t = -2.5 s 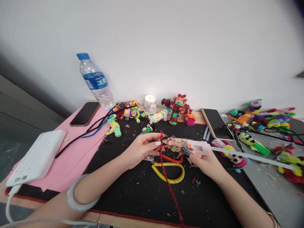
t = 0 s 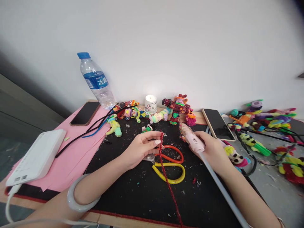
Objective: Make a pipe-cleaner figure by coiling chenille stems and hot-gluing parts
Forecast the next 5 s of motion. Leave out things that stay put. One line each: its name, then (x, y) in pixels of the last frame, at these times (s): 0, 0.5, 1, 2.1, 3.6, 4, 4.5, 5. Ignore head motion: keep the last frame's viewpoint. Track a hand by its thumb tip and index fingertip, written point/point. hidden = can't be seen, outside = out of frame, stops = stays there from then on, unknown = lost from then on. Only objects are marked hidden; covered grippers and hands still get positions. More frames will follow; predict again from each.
red glitter pipe cleaner: (167, 181) (171, 179) (176, 180) (208, 178) (215, 159) (204, 156) (203, 157) (192, 157)
left hand: (161, 141)/(163, 135) (160, 139)/(161, 133) (165, 142)/(166, 138) (167, 146)/(170, 149) (173, 159)/(170, 165) (175, 174)/(171, 178) (176, 180)/(170, 186) (174, 190)/(168, 192)
right hand: (191, 144)/(190, 139) (197, 143)/(192, 132) (167, 167)/(170, 163) (178, 155)/(177, 162) (181, 161)/(180, 172) (180, 162)/(182, 177) (176, 163)/(183, 179) (174, 169)/(176, 183)

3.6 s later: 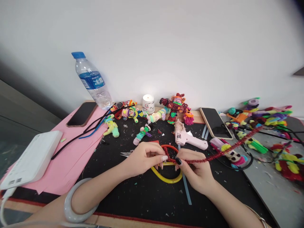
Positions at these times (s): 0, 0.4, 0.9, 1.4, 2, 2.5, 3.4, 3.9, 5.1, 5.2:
red glitter pipe cleaner: (211, 158) (200, 155) (199, 156) (189, 156) (186, 156) (184, 160) (219, 158) (220, 161) (208, 156) (208, 156)
left hand: (170, 158)/(167, 165) (172, 173)/(168, 178) (173, 180)/(167, 185) (171, 189)/(165, 192) (171, 193)/(164, 195) (169, 193)/(165, 194) (172, 167)/(168, 166) (168, 161)/(170, 162) (167, 157)/(168, 156) (167, 158)/(168, 156)
right hand: (178, 160)/(177, 171) (176, 161)/(179, 176) (173, 163)/(180, 178) (170, 168)/(174, 182) (169, 171)/(172, 183) (173, 171)/(178, 185) (179, 156)/(175, 163) (180, 157)/(173, 161) (180, 153)/(174, 154) (180, 153)/(175, 153)

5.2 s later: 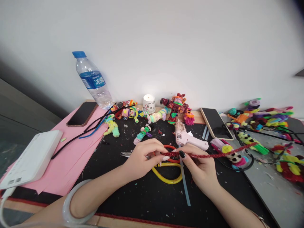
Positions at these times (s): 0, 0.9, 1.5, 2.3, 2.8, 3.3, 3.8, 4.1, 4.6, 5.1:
red glitter pipe cleaner: (209, 156) (204, 154) (205, 154) (178, 176) (143, 172) (143, 170) (147, 172) (152, 172) stops
pale pink hot glue gun: (187, 137) (187, 137) (187, 137) (183, 136) (185, 138) (197, 135) (191, 143) (191, 143) (186, 146) (186, 146)
dark red and orange pipe-cleaner figure: (177, 106) (177, 106) (177, 106) (177, 106) (175, 109) (177, 111) (181, 116) stops
left hand: (168, 158)/(169, 156) (167, 156)/(168, 157) (162, 143)/(162, 137) (155, 135)/(158, 130) (155, 135)/(157, 130) (156, 137)/(157, 130) (161, 146)/(158, 135) (160, 142)/(158, 134) (162, 148)/(160, 136) (162, 148)/(160, 137)
right hand: (181, 153)/(176, 153) (181, 152)/(176, 152) (178, 151)/(175, 147) (188, 145)/(182, 134) (190, 143)/(188, 134) (190, 139)/(189, 134) (184, 149)/(180, 144) (185, 149)/(182, 147) (182, 152)/(182, 153) (181, 152)/(181, 153)

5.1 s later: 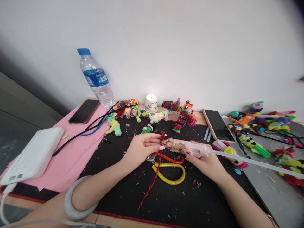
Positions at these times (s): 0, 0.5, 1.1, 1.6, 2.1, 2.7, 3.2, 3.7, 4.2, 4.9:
red glitter pipe cleaner: (157, 172) (157, 172) (157, 172) (157, 172) (156, 172) (156, 172) (156, 172) (159, 172) (196, 176) (204, 159)
pale pink hot glue gun: (188, 148) (190, 146) (191, 146) (192, 145) (198, 139) (202, 131) (200, 133) (198, 134) (204, 138) (204, 138)
right hand: (184, 153)/(183, 154) (186, 151)/(184, 153) (186, 150)/(183, 151) (187, 149)/(183, 148) (191, 144)/(190, 140) (204, 139)/(208, 129) (201, 141)/(207, 135) (194, 142)/(195, 132) (176, 158)/(171, 158) (181, 150)/(177, 150)

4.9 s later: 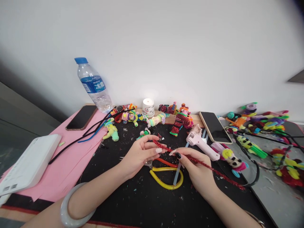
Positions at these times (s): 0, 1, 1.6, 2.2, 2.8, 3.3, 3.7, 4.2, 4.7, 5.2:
red glitter pipe cleaner: (199, 162) (198, 167) (200, 170) (199, 174) (199, 177) (199, 180) (200, 176) (201, 177) (198, 180) (198, 179)
left hand: (163, 149)/(158, 140) (161, 147)/(157, 139) (162, 148)/(162, 151) (163, 149)/(163, 152) (162, 148)/(163, 152) (162, 148)/(162, 152) (164, 153)/(165, 152) (163, 150)/(163, 156) (164, 149)/(163, 156) (163, 151)/(164, 152)
right hand: (177, 154)/(174, 153) (174, 158)/(169, 156) (177, 157)/(170, 155) (178, 159)/(171, 156) (176, 160)/(171, 157) (177, 161)/(172, 159) (179, 158)/(176, 159) (179, 158)/(175, 160) (177, 161)/(173, 161) (178, 160)/(174, 160)

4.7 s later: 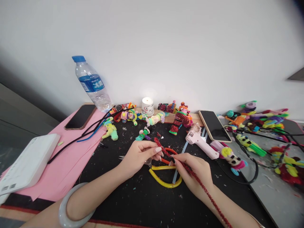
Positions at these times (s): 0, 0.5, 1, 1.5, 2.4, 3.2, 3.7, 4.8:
red glitter pipe cleaner: (197, 179) (198, 177) (196, 177) (196, 178) (195, 180) (203, 181) (209, 178) (208, 184)
left hand: (163, 148)/(162, 155) (163, 150)/(163, 151) (161, 146)/(161, 152) (161, 146)/(161, 153) (160, 147)/(160, 152) (164, 153)/(161, 159) (167, 160)/(163, 164) (170, 177)/(165, 182)
right hand: (176, 160)/(172, 160) (177, 158)/(174, 158) (176, 160)/(173, 160) (176, 160)/(173, 160) (175, 162)/(172, 162) (180, 165)/(175, 168) (181, 164)/(176, 168) (176, 166)/(173, 174)

